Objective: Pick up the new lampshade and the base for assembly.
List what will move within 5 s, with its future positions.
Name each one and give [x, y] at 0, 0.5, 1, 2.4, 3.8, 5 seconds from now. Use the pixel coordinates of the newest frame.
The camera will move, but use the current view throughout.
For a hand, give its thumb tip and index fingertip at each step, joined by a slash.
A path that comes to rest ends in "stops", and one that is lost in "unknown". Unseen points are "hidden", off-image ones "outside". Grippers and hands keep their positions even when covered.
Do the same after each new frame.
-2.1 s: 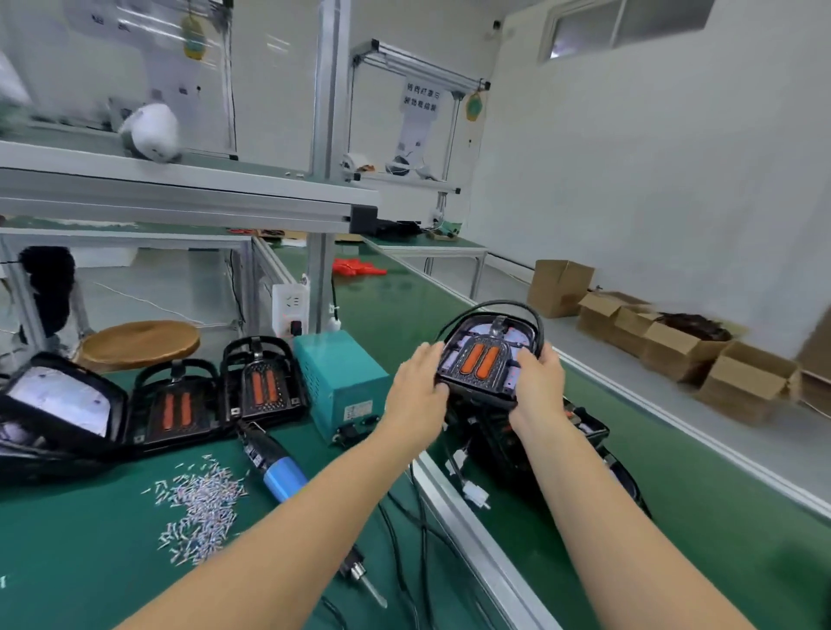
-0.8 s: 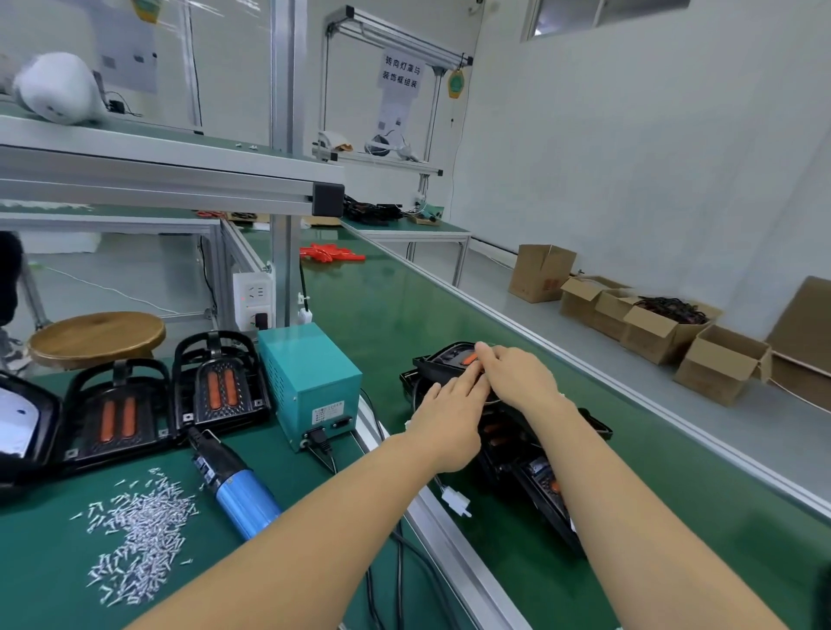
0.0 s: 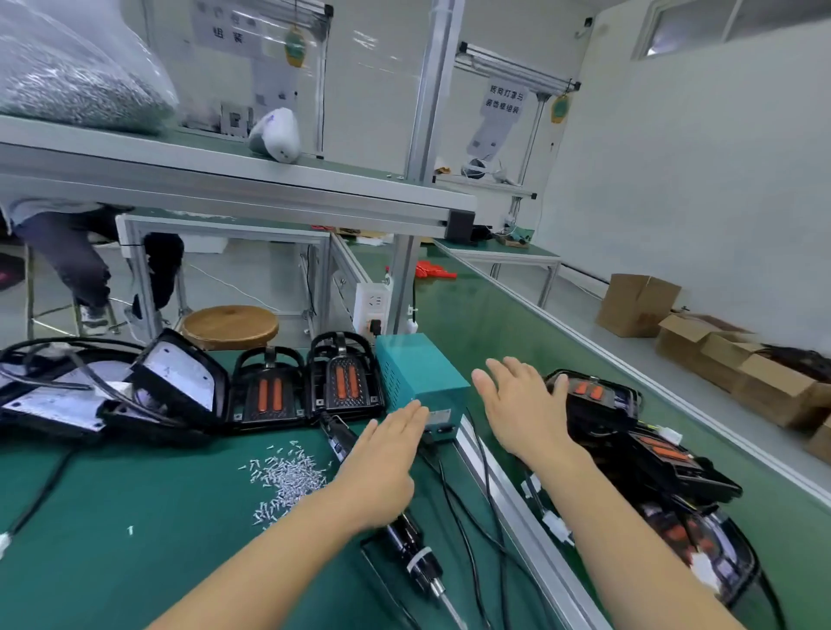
black lamp base with white LED board: [179, 379] [179, 379] [183, 381] [86, 480] [106, 577] [75, 584]
black lampshade with orange strips: [345, 378] [345, 378] [345, 378] [345, 378] [341, 369] [118, 508]
left hand: [384, 461]/[425, 390] [165, 512]/[212, 412] [43, 527]/[92, 427] outside outside outside
right hand: [483, 369]/[488, 358] [245, 415]/[264, 384] [140, 413]/[188, 349] [56, 565]/[43, 560] [323, 390]/[356, 375] [98, 575]/[132, 473]

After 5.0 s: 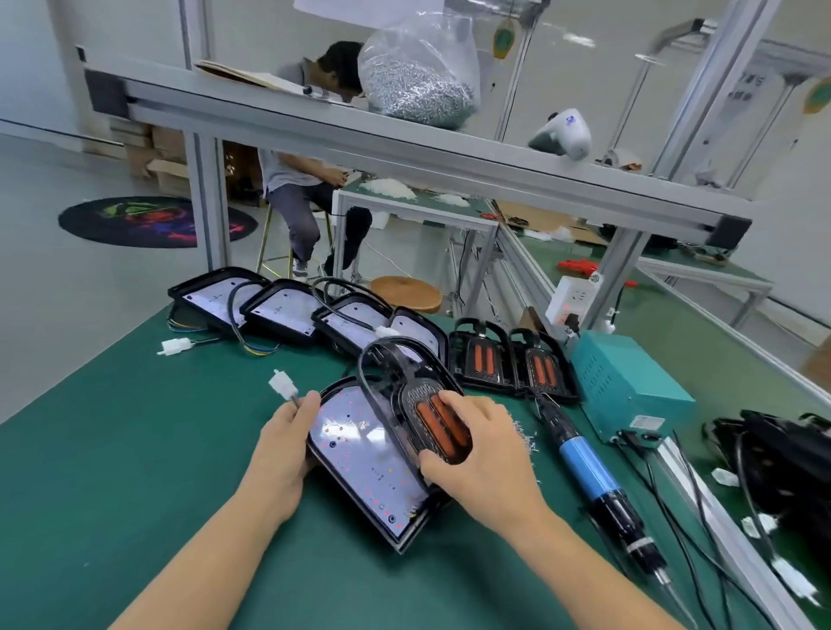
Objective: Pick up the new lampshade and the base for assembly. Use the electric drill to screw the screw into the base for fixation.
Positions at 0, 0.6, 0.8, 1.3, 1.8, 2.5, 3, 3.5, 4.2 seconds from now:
black lamp base with white LED board: [370, 457] [368, 469] [367, 474] [365, 483] [392, 487] stops
black lampshade with orange strips: [426, 413] [382, 467] [381, 475] [381, 486] [403, 483] stops
blue and black electric screwdriver: [588, 468] [588, 468] [588, 468] [588, 468] [586, 464] [582, 462] [581, 460] [610, 451] [623, 350]
left hand: [317, 392]/[327, 407] [324, 399]/[334, 403] [326, 416]/[328, 415] [314, 438]/[279, 463] [366, 390]/[357, 400] [467, 413]/[465, 412] [449, 402]/[455, 409] [459, 386]/[463, 389] [399, 409]/[405, 404]
right hand: [420, 454]/[432, 391] [384, 520]/[396, 457] [380, 524]/[394, 461] [386, 519]/[384, 456] [582, 471]/[599, 435] [568, 479]/[589, 470] [565, 473]/[590, 468] [583, 475]/[596, 465] [596, 308]/[615, 296]

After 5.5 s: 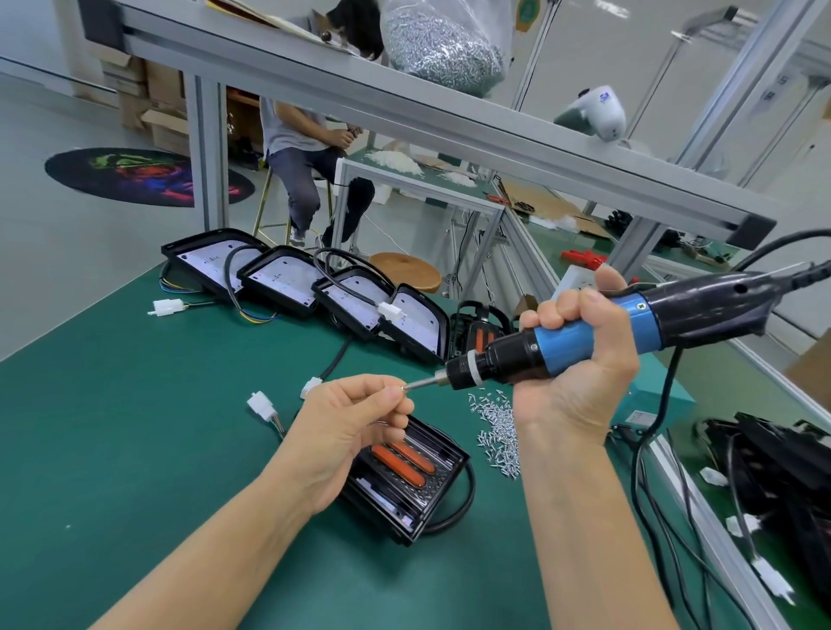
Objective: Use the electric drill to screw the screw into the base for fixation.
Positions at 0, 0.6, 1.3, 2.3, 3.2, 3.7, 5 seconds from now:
black lamp base with white LED board: [393, 474] [393, 474] [393, 474] [396, 466] [395, 465] [396, 462] [403, 458]
black lampshade with orange strips: [401, 464] [401, 464] [401, 464] [406, 469] [406, 466] [408, 462] [493, 471]
blue and black electric screwdriver: [597, 334] [554, 337] [550, 364] [530, 360] [501, 350] [495, 353] [707, 467]
small silver screw: [403, 388] [372, 361] [381, 376] [385, 406] [375, 410] hidden hidden
left hand: [400, 395]/[411, 395] [368, 366]/[377, 362] [296, 364]/[278, 382] [348, 397]/[347, 405] [345, 407]/[341, 401] [344, 406]/[340, 401] [487, 402]/[498, 410]
right hand: [570, 295]/[594, 273] [522, 305]/[559, 276] [518, 333]/[556, 309] [494, 337]/[526, 307] [460, 329]/[500, 313] [451, 341]/[489, 321] [673, 415]/[732, 414]

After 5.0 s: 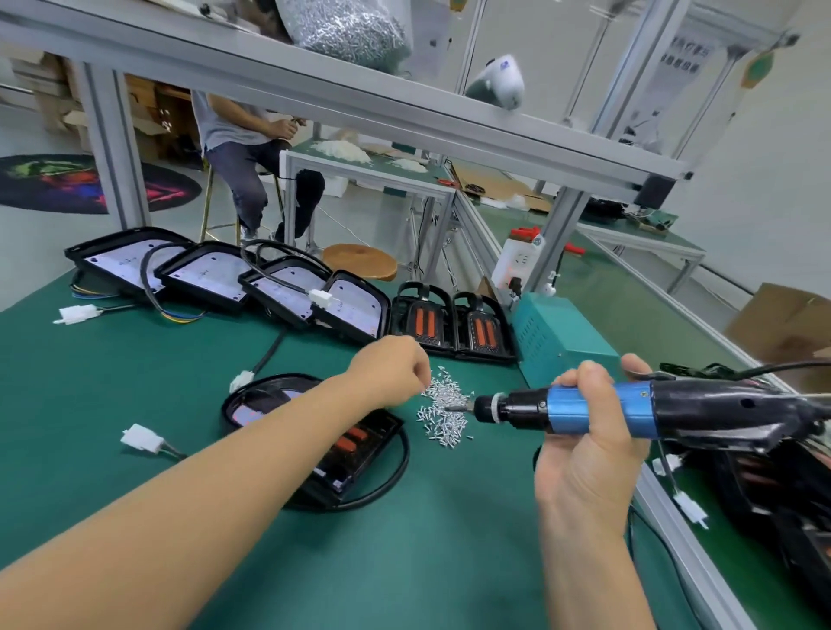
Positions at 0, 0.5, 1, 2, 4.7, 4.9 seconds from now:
blue and black electric screwdriver: [601, 409] [613, 423] [618, 425] [522, 367] hidden hidden
left hand: [419, 377]/[430, 383] [409, 400]/[415, 399] [418, 382]/[430, 385] [320, 388]/[328, 378] unknown
right hand: [572, 365]/[620, 357] [575, 387]/[589, 379] [579, 388]/[588, 381] [489, 319]/[534, 309] unknown

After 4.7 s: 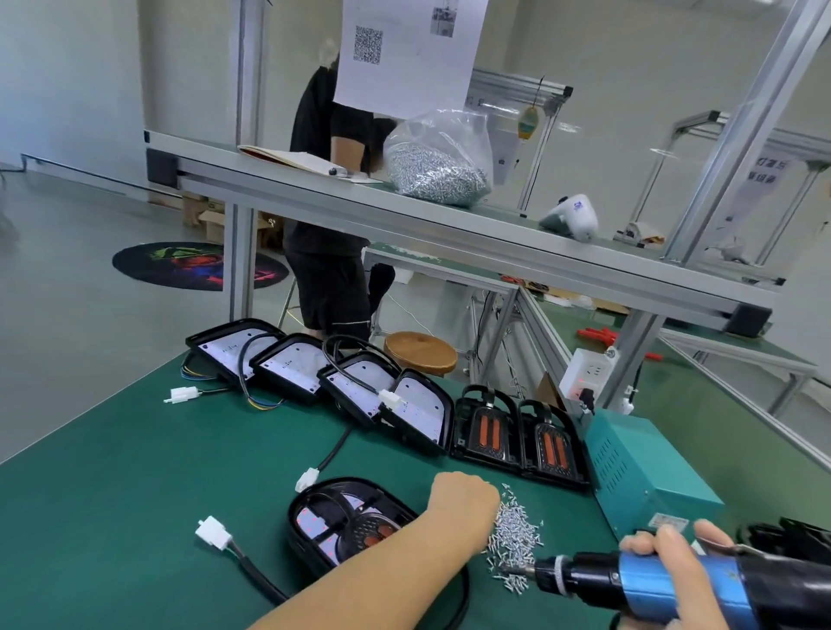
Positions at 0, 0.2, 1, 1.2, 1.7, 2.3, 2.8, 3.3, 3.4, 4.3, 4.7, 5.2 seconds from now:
black lamp base with white LED board: [357, 535] [357, 535] [357, 535] [357, 535] [359, 576] [364, 579] [373, 572] [370, 557] [370, 557] [370, 557] [370, 557] [357, 564]
black lampshade with orange strips: [370, 533] [370, 533] [370, 533] [370, 533] [386, 561] [395, 561] [398, 554] [399, 571] [399, 571] [399, 571] [399, 571] [390, 550]
blue and black electric screwdriver: hidden hidden [635, 542] [628, 541] [558, 554] [532, 565] [557, 573] [680, 577] [667, 565] [589, 529] [615, 502] [448, 462]
small silver screw: hidden hidden [408, 528] [404, 531] [382, 608] outside hidden hidden hidden hidden hidden hidden

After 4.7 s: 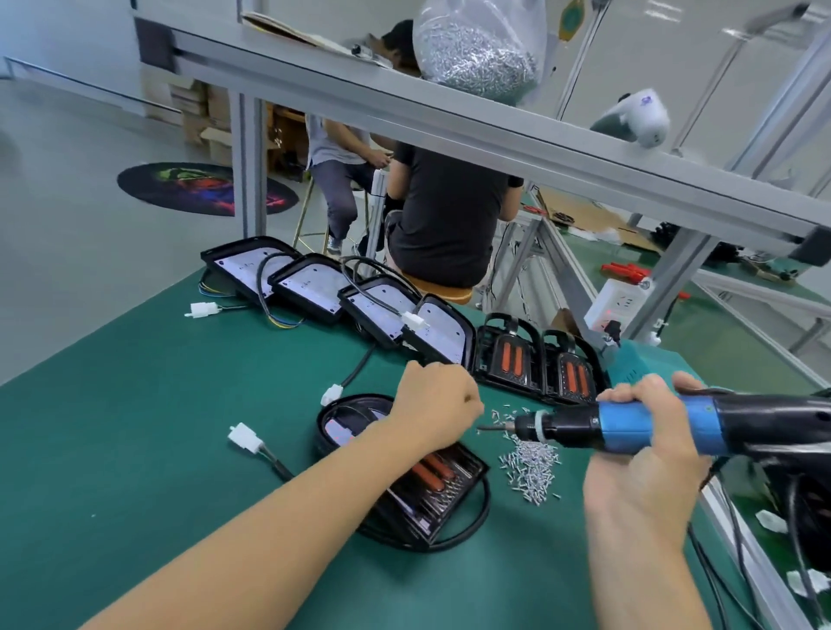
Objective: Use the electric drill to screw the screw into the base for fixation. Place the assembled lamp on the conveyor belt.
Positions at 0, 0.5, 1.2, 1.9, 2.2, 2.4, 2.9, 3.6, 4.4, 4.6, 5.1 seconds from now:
black lamp base with white LED board: [403, 474] [386, 470] [390, 469] [387, 472] [387, 472] [390, 471] [406, 468] [414, 473] [416, 475] [414, 478] [425, 479]
black lampshade with orange strips: [423, 473] [387, 463] [388, 464] [386, 465] [385, 467] [387, 467] [407, 467] [438, 485] [434, 486] [426, 493] [435, 516]
blue and black electric screwdriver: [658, 425] [474, 380] [456, 374] [440, 370] [433, 372] [438, 374] [598, 397] [642, 446] [623, 482] [625, 483] [636, 510]
small silver screw: hidden [340, 445] [338, 449] [336, 449] [334, 448] [334, 448] [415, 421] outside hidden hidden hidden
left hand: [476, 391]/[462, 417] [322, 391]/[306, 388] [329, 402]/[324, 393] [332, 409]/[336, 406] [337, 409]/[341, 401] [340, 408]/[346, 402] [351, 413]/[355, 422] [358, 402]/[361, 408] [362, 398]/[360, 389] [368, 394]/[377, 391] [381, 389]/[390, 382]
right hand: [634, 377]/[674, 379] [452, 343]/[486, 335] [431, 341]/[465, 328] [419, 339]/[446, 323] [415, 341]/[438, 336] [420, 342]/[441, 342] [566, 360]/[605, 341] [603, 409]/[622, 444] [598, 464]/[641, 478] [602, 470]/[642, 464] [442, 450]/[480, 398]

